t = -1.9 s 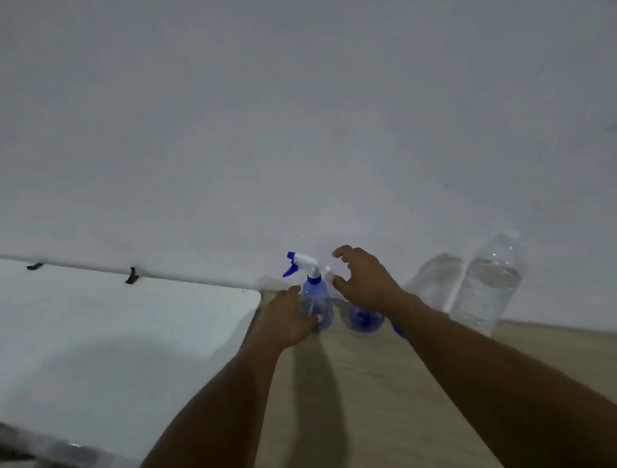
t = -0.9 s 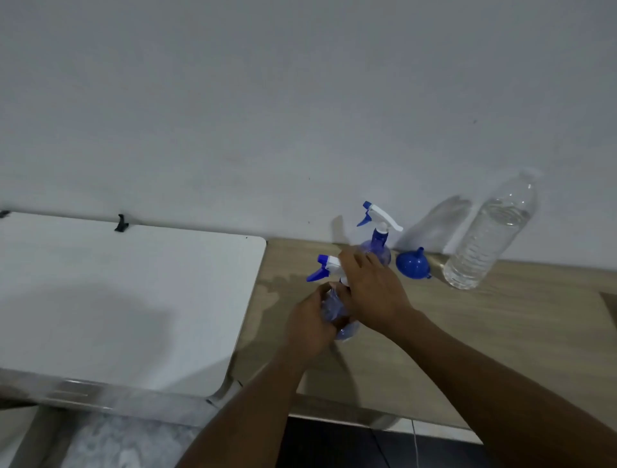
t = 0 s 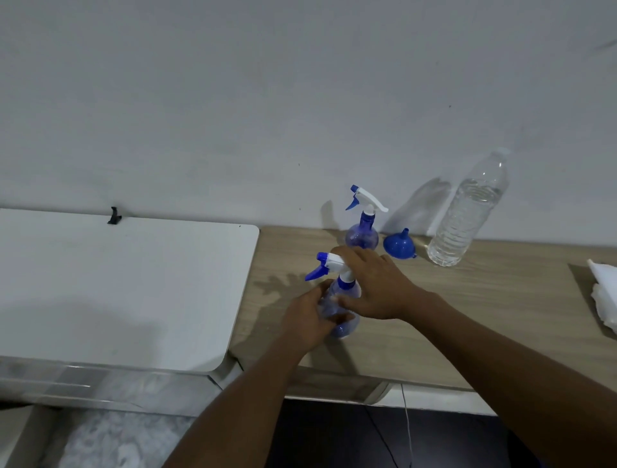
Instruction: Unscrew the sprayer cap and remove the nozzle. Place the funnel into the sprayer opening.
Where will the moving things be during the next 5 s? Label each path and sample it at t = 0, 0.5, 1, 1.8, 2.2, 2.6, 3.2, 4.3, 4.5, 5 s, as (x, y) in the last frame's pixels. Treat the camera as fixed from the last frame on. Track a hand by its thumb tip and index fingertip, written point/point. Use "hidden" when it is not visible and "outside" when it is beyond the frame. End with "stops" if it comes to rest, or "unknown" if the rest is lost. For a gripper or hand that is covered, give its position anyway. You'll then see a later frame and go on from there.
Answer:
tall blue spray bottle body: (340, 309) (341, 309) (346, 307) (350, 300) (350, 299) (350, 298) (350, 298) (349, 300) (352, 295) (352, 295)
white spray nozzle with dark blue trigger: (334, 263) (333, 262) (340, 259) (391, 337) (397, 343) stops
blue plastic funnel: (399, 244) (399, 244) (399, 244) (399, 244) (399, 244) (395, 247) (393, 243) (361, 259) stops
left hand: (347, 314)/(332, 286) (346, 315)/(330, 288) (357, 311)/(341, 287) (361, 312)/(347, 280) (362, 309)/(348, 277) (360, 308)/(346, 277) (360, 309)/(349, 280) (367, 314)/(342, 283) (363, 317)/(333, 302) (478, 258)/(460, 243)
right hand: (334, 293)/(332, 255) (341, 292)/(328, 255) (348, 272)/(343, 265) (400, 354)/(392, 327) (397, 281)/(398, 261) (398, 258)/(400, 242) (386, 237)/(397, 235) (362, 303)/(386, 241) (391, 315)/(411, 258) (511, 157)/(534, 140)

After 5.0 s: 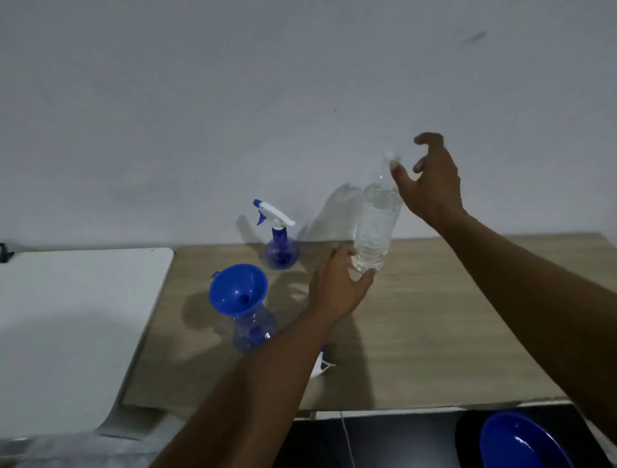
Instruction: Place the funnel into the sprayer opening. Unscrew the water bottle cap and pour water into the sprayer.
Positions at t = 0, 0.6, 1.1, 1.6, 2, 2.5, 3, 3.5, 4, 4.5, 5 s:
large clear water bottle: (377, 217) (381, 244) (384, 286) (388, 288) (387, 287) (385, 287) (380, 285) (346, 278) (339, 302) (353, 295) (354, 290)
small white bottle cap: (392, 156) (400, 191) (406, 231) (417, 229) (438, 289) (409, 339) stops
left hand: (375, 272)/(358, 256) (405, 257)/(372, 236) (405, 311)/(382, 267) (407, 314)/(388, 271) (402, 316)/(384, 271) (388, 327)/(369, 277) (338, 360)/(322, 332) (249, 344)/(223, 340) (261, 328)/(248, 313) (254, 328)/(248, 320) (263, 328)/(248, 306)
right hand: (392, 164)/(416, 143) (380, 192)/(396, 187) (389, 245)/(390, 233) (419, 238)/(399, 232) (430, 299)/(434, 277) (409, 327)/(415, 285) (362, 294)/(376, 259) (326, 289)/(335, 241) (311, 318)/(313, 265) (322, 309)/(314, 255) (321, 301)/(310, 248)

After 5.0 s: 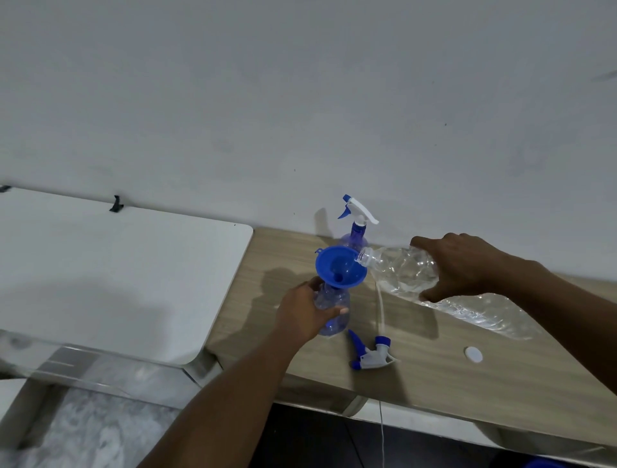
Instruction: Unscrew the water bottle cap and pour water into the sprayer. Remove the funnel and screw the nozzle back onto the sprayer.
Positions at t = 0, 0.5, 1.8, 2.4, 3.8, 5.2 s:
blue plastic funnel: (340, 267) (340, 267) (340, 267) (340, 267) (340, 267) (349, 252)
large clear water bottle: (445, 290) (447, 288) (436, 283) (450, 286) (471, 285) (471, 285)
left hand: (347, 309)/(332, 287) (349, 309)/(333, 284) (351, 312)/(326, 282) (420, 351)/(401, 316) (375, 344)/(373, 341) (339, 309)/(321, 284)
right hand: (414, 294)/(406, 245) (417, 291)/(407, 242) (418, 289)/(437, 253) (427, 287)/(462, 260) (448, 356)/(462, 342) (357, 253)/(345, 252)

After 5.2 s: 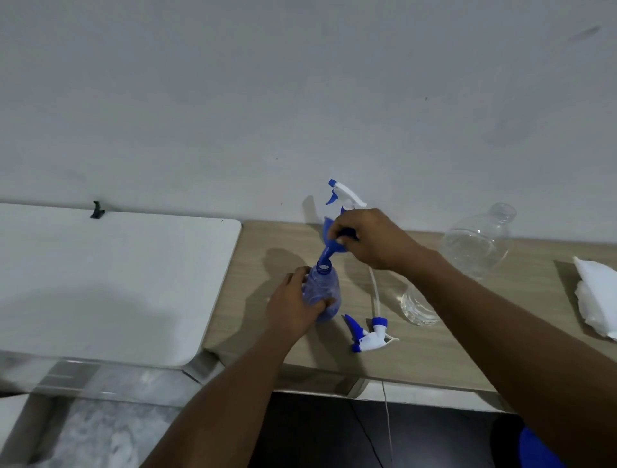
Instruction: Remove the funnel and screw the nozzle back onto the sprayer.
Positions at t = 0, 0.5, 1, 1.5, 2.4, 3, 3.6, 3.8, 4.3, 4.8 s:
white spray nozzle with dark blue trigger: (371, 339) (371, 339) (369, 339) (365, 283) (322, 174) (310, 231) (301, 250) (301, 248) (305, 247) (310, 248)
blue plastic funnel: (335, 237) (345, 289) (338, 288) stops
left hand: (333, 296)/(313, 272) (324, 302)/(304, 274) (322, 303)/(302, 273) (326, 305)/(306, 277) (328, 304)/(309, 277) (329, 305)/(310, 277) (323, 300)/(306, 280) (320, 300)/(307, 283) (324, 304)/(309, 285) (335, 305)/(311, 294)
right hand: (346, 238)/(334, 238) (360, 299)/(356, 280) (356, 316)/(358, 299) (364, 284)/(362, 280) (325, 157)/(323, 172) (308, 214)/(309, 234) (311, 271)/(306, 248) (305, 273)/(304, 246) (304, 272)/(308, 245) (307, 266)/(317, 243)

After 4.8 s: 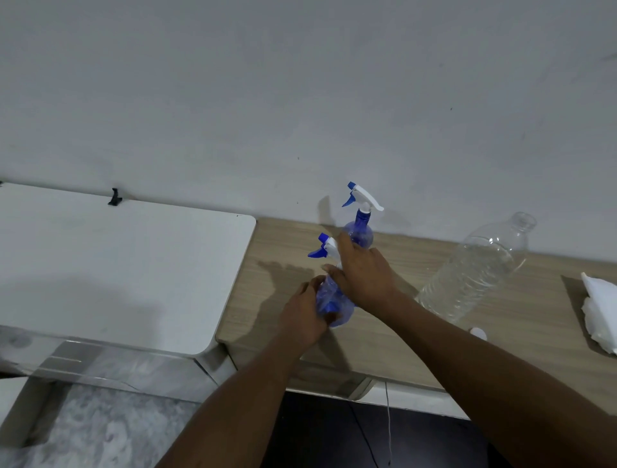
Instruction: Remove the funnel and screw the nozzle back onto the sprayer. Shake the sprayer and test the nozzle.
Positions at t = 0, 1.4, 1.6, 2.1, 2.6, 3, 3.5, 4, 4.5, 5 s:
tall blue spray bottle body: (334, 301) (411, 380) (402, 378) (394, 367) (348, 306) (303, 221) (312, 225) stops
white spray nozzle with dark blue trigger: (330, 246) (352, 300) (346, 298) (339, 292) (326, 235) (308, 181) stops
round blue spray bottle body: (360, 231) (360, 231) (360, 231) (360, 231) (360, 231) (360, 231) (360, 231) (361, 231) (332, 303) (329, 307)
white spray nozzle with light blue trigger: (363, 197) (363, 197) (363, 197) (363, 197) (363, 197) (363, 197) (363, 197) (368, 183) (334, 261) (326, 269)
left hand: (351, 304)/(326, 292) (293, 327)/(298, 318) (233, 299)/(245, 294) (238, 295)/(251, 289) (246, 280)/(258, 272) (259, 255)/(267, 247) (280, 255)/(286, 243) (324, 269)/(323, 246) (334, 319)/(330, 291) (326, 321)/(324, 294)
right hand: (327, 264)/(337, 242) (335, 306)/(341, 318) (329, 305)/(340, 321) (331, 304)/(335, 314) (324, 243)/(332, 244) (316, 190)/(315, 189) (321, 159)/(329, 159) (368, 209)/(374, 201) (337, 284)/(340, 269) (330, 287)/(335, 273)

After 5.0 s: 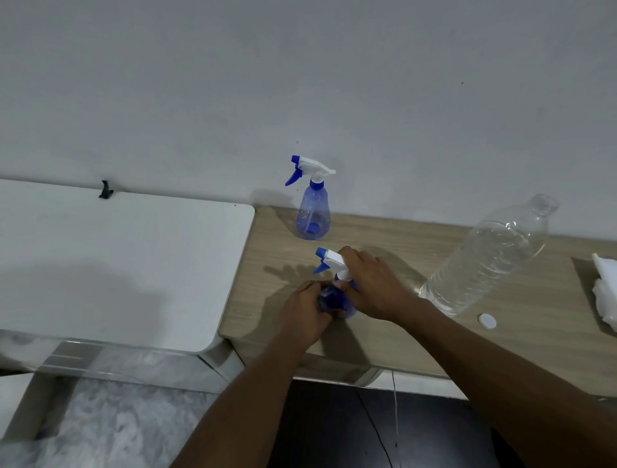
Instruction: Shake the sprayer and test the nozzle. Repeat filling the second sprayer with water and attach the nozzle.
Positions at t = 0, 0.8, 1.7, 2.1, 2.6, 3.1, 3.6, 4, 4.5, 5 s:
round blue spray bottle body: (335, 299) (335, 300) (336, 304) (336, 304) (341, 302) (342, 303) (345, 303) (355, 305) (347, 301) (348, 300)
white spray nozzle with light blue trigger: (333, 262) (335, 265) (333, 266) (334, 267) (409, 189) (386, 299) (392, 299) stops
left hand: (332, 313)/(329, 286) (343, 316)/(332, 285) (346, 318)/(330, 286) (346, 318)/(330, 286) (345, 318)/(333, 286) (345, 322)/(332, 290) (348, 321)/(334, 288) (356, 323)/(345, 290) (349, 317)/(337, 287) (349, 316)/(337, 289)
right hand: (336, 279)/(341, 264) (338, 296)/(338, 259) (341, 295)/(331, 258) (340, 301)/(329, 257) (417, 200)/(411, 181) (392, 305)/(392, 300) (430, 275)/(430, 279) (464, 268)/(514, 271) (385, 279)/(410, 261) (351, 279)/(358, 257)

